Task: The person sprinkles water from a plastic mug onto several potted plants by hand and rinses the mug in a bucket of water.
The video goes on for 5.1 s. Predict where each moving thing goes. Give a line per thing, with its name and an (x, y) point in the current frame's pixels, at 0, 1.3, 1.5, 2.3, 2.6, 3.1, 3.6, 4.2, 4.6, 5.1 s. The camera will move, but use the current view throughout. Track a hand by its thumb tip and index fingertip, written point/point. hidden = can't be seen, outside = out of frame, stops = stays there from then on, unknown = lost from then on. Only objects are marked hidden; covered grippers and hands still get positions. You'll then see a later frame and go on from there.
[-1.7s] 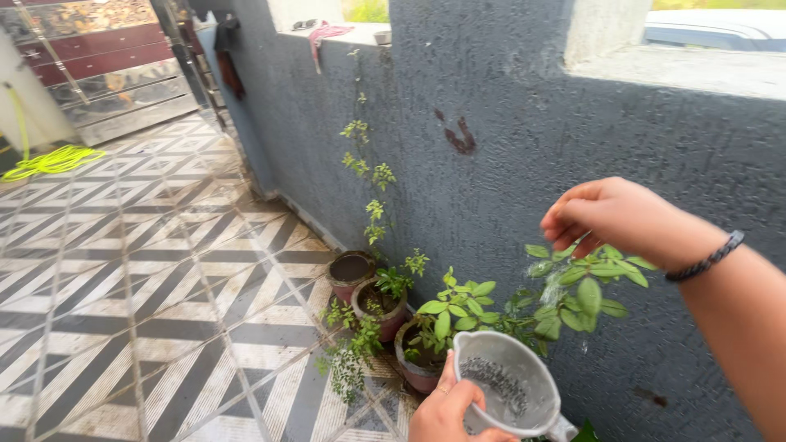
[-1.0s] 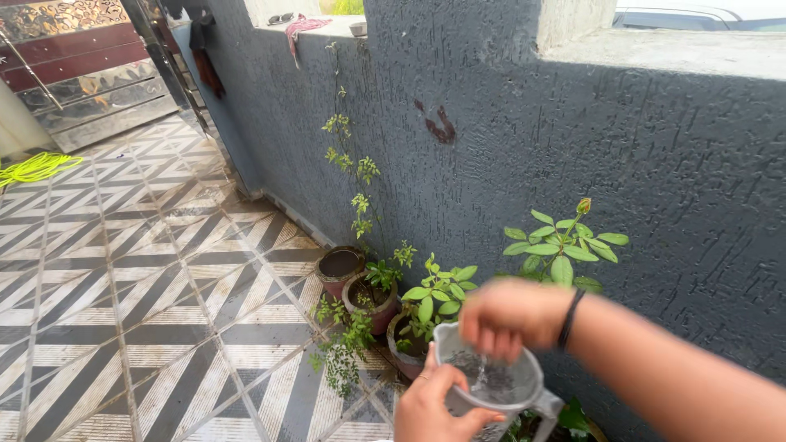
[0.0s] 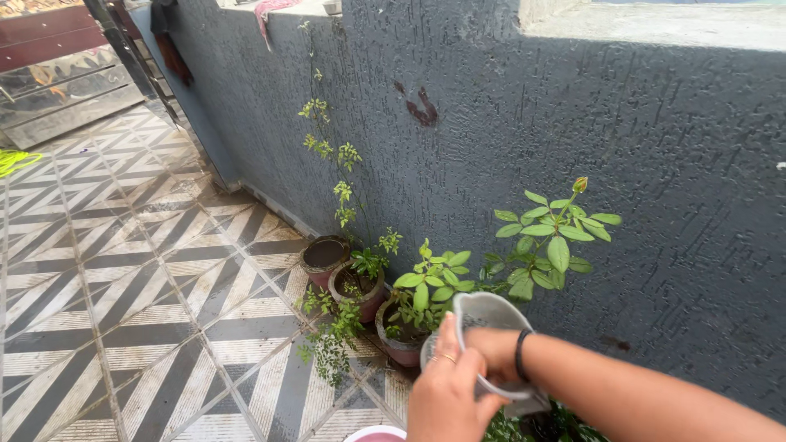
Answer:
grey translucent plastic mug: (481, 344) (506, 350) (495, 345) (507, 348) (470, 366) (470, 368) (537, 368) (559, 368) (613, 389) (606, 380)
left hand: (503, 400)/(477, 374) (516, 398)/(484, 373) (509, 389)/(475, 365) (517, 406)/(490, 379) (486, 403)/(452, 386) (484, 413)/(451, 394) (541, 421)/(515, 391) (572, 414)/(531, 391) outside/(598, 406) (616, 428)/(596, 386)
right hand: (449, 366)/(446, 362) (463, 331)/(475, 341) (520, 222)/(524, 229) (480, 368)/(473, 358) (467, 329)/(478, 330) (496, 272)/(494, 294) (497, 326)/(506, 340) (586, 184)/(574, 200) (557, 392)/(557, 387) (716, 286)/(740, 305)

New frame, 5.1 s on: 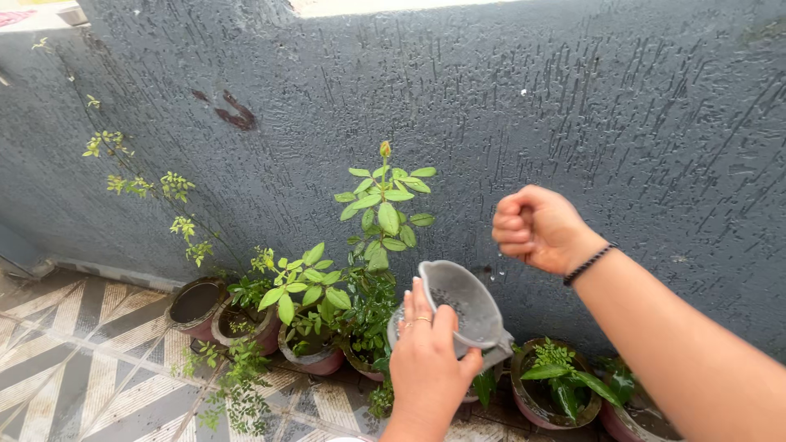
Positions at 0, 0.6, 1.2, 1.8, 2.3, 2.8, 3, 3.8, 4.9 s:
grey translucent plastic mug: (454, 313) (482, 324) (522, 310) (629, 345) (565, 319) (647, 334) (698, 333) outside outside
left hand: (472, 349)/(447, 322) (495, 370)/(479, 339) (538, 355)/(519, 328) (635, 401)/(624, 367) (584, 367)/(566, 337) (667, 394)/(660, 358) (717, 399)/(702, 368) outside outside
right hand: (508, 203)/(525, 213) (462, 320)/(464, 326) (584, 278)/(583, 290) (555, 338)/(546, 349) (583, 234)/(588, 247) (584, 334)/(581, 339) (638, 323)/(631, 332) outside outside

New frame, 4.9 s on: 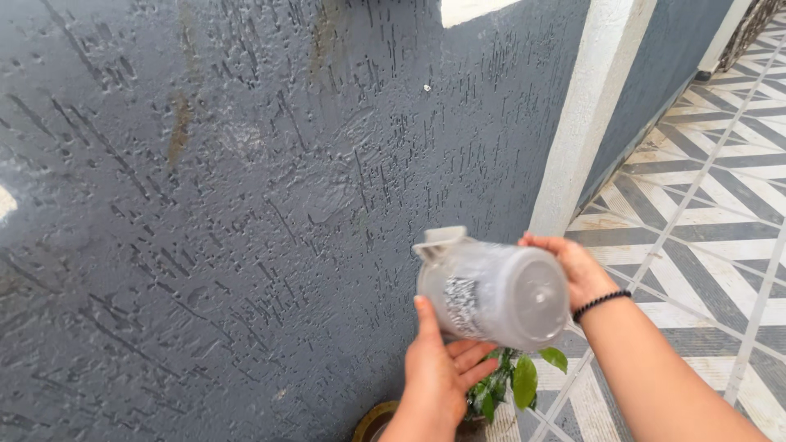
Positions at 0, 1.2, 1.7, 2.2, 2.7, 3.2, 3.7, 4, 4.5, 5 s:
grey translucent plastic mug: (491, 292) (399, 403) outside outside outside outside outside outside outside outside
left hand: (416, 300)/(450, 321) (405, 413)/(385, 424) outside unknown
right hand: (531, 242)/(520, 243) (416, 415)/(389, 347) outside outside outside outside outside outside outside outside

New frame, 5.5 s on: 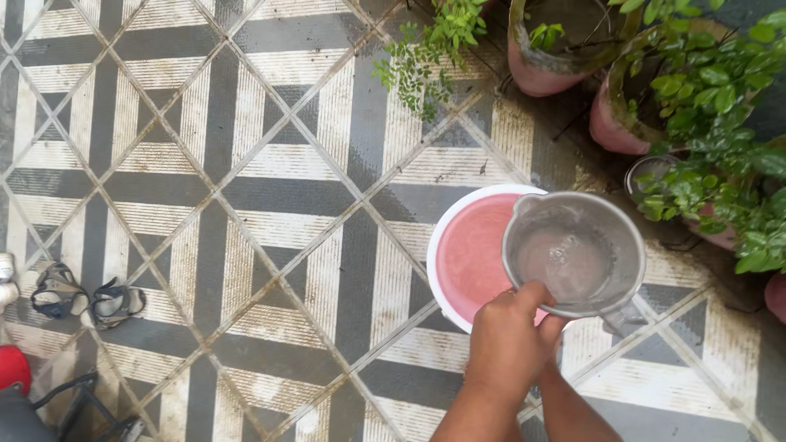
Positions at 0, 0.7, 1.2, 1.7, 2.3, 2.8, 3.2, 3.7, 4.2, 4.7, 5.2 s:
grey translucent plastic mug: (571, 255) outside hidden hidden hidden hidden hidden hidden hidden hidden hidden
left hand: (566, 317)/(545, 303) outside unknown
right hand: (525, 317)/(518, 306) outside unknown

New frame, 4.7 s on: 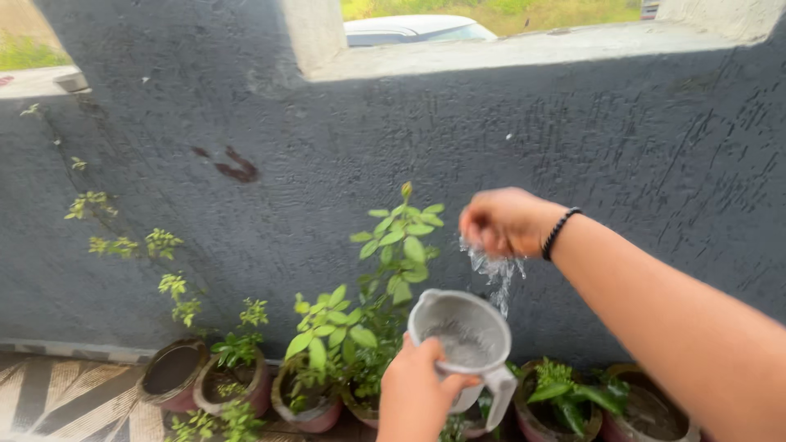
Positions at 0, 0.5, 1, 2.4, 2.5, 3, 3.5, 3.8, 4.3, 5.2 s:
grey translucent plastic mug: (458, 344) (525, 320) (578, 318) (675, 329) (692, 335) outside outside outside outside outside
left hand: (477, 385)/(438, 362) (543, 359)/(507, 340) (600, 355)/(563, 344) (680, 366)/(647, 340) (692, 374)/(662, 343) outside/(754, 362) outside outside outside outside
right hand: (475, 212)/(483, 215) (497, 290)/(498, 305) (589, 256)/(605, 255) (742, 238)/(733, 249) (702, 286)/(691, 299) outside outside outside outside outside

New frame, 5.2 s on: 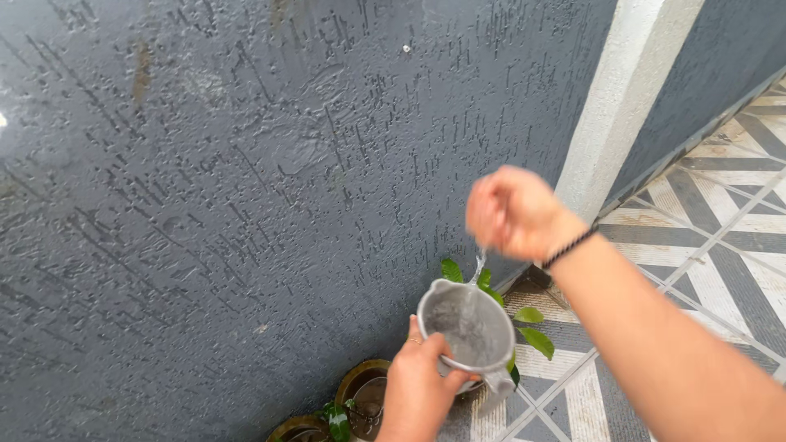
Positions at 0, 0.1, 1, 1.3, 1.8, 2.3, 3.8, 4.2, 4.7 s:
grey translucent plastic mug: (464, 331) (455, 330) (467, 324) (456, 324) (440, 341) (323, 407) outside outside outside
left hand: (475, 375)/(445, 354) (467, 373)/(435, 355) (476, 368)/(446, 350) (469, 367)/(436, 352) (454, 388)/(426, 367) outside outside outside outside
right hand: (484, 191)/(504, 201) (467, 178)/(473, 186) (465, 270)/(471, 278) (502, 198)/(507, 209) (409, 350)/(410, 356) (306, 284)/(309, 296) outside outside (276, 303)/(279, 317)

